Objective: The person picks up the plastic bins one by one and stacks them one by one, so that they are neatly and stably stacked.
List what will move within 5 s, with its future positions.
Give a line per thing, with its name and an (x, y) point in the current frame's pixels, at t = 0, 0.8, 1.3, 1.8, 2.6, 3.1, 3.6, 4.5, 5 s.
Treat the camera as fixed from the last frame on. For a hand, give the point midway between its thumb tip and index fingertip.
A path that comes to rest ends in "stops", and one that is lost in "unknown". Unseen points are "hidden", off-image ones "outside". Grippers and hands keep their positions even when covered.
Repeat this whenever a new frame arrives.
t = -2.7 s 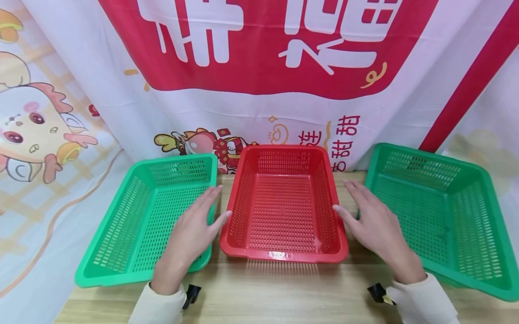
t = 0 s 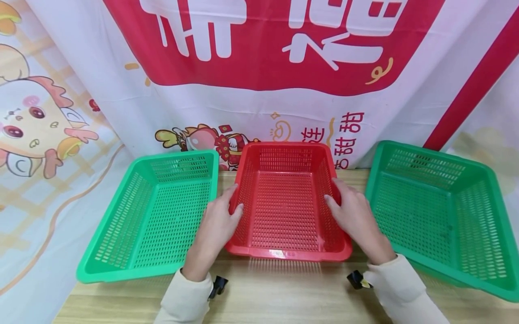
red plastic basket: (287, 203) (288, 206) (288, 206) (289, 208) (290, 206) (289, 204) (285, 200) (260, 195) (233, 193)
left hand: (237, 194) (234, 195) (232, 196) (233, 198) (232, 198) (228, 197) (222, 195) (190, 189) (160, 190)
right hand: (323, 187) (331, 186) (333, 187) (334, 186) (336, 181) (336, 179) (334, 173) (310, 162) (286, 160)

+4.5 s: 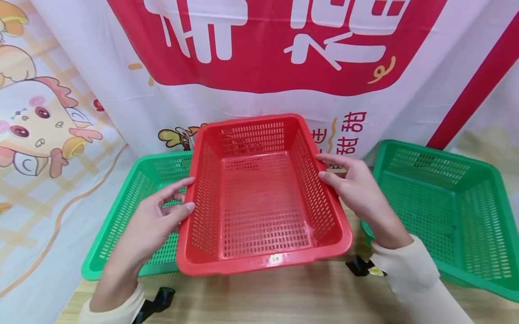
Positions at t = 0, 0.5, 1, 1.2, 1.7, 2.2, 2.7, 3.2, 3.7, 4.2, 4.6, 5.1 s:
red plastic basket: (261, 194) (235, 193) (206, 192) (194, 193) (165, 194) (151, 198) (152, 203) (158, 209) (162, 212) stops
left hand: (192, 189) (163, 189) (135, 187) (124, 188) (92, 190) (77, 189) (87, 194) (100, 203) (105, 209) (105, 210) stops
right hand: (312, 162) (288, 160) (261, 161) (250, 161) (223, 164) (210, 168) (206, 177) (207, 186) (206, 190) stops

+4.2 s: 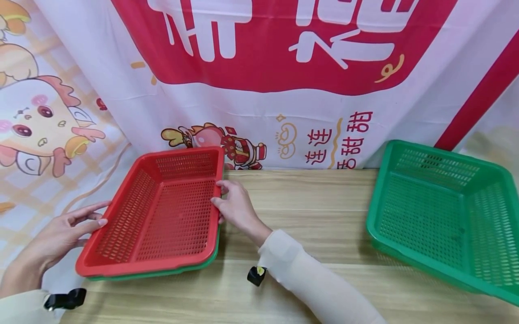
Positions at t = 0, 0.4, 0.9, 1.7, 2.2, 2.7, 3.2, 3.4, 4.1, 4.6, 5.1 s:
red plastic basket: (165, 214) (166, 214) (167, 214) (172, 214) (194, 212) (217, 210) (240, 208) (247, 207) (264, 203) stops
green plastic basket: (157, 274) (157, 274) (157, 274) (163, 272) (185, 271) (208, 267) hidden hidden hidden hidden hidden
left hand: (107, 210) (109, 212) (108, 213) (116, 212) (135, 210) (160, 207) (183, 203) (192, 201) (210, 195) stops
right hand: (210, 190) (211, 192) (211, 194) (217, 193) (238, 192) (261, 191) (286, 192) (294, 191) (313, 189) stops

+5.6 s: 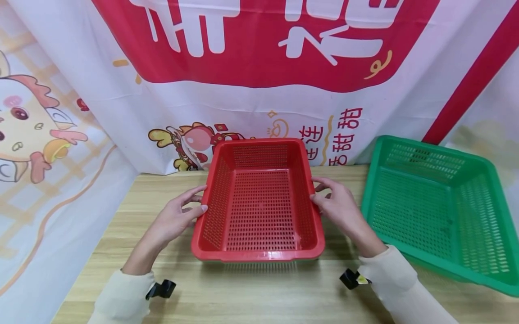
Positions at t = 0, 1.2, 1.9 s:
left hand: (203, 195) (219, 189) (265, 192)
right hand: (307, 186) (346, 182) (390, 190)

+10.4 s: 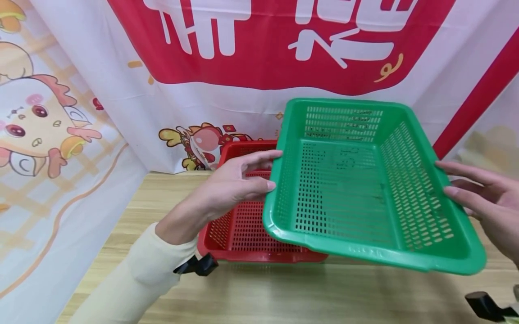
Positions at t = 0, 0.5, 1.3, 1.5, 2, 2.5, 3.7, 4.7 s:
green plastic basket: (357, 184) (320, 178) (279, 177) (278, 177) (272, 182) (272, 183) (269, 190) (268, 192)
left hand: (275, 169) (242, 166) (204, 171) (203, 173) (202, 179) (201, 181) (204, 189) (207, 190)
right hand: (434, 174) (394, 167) (345, 165) (342, 165) (332, 170) (331, 172) (322, 181) (319, 184)

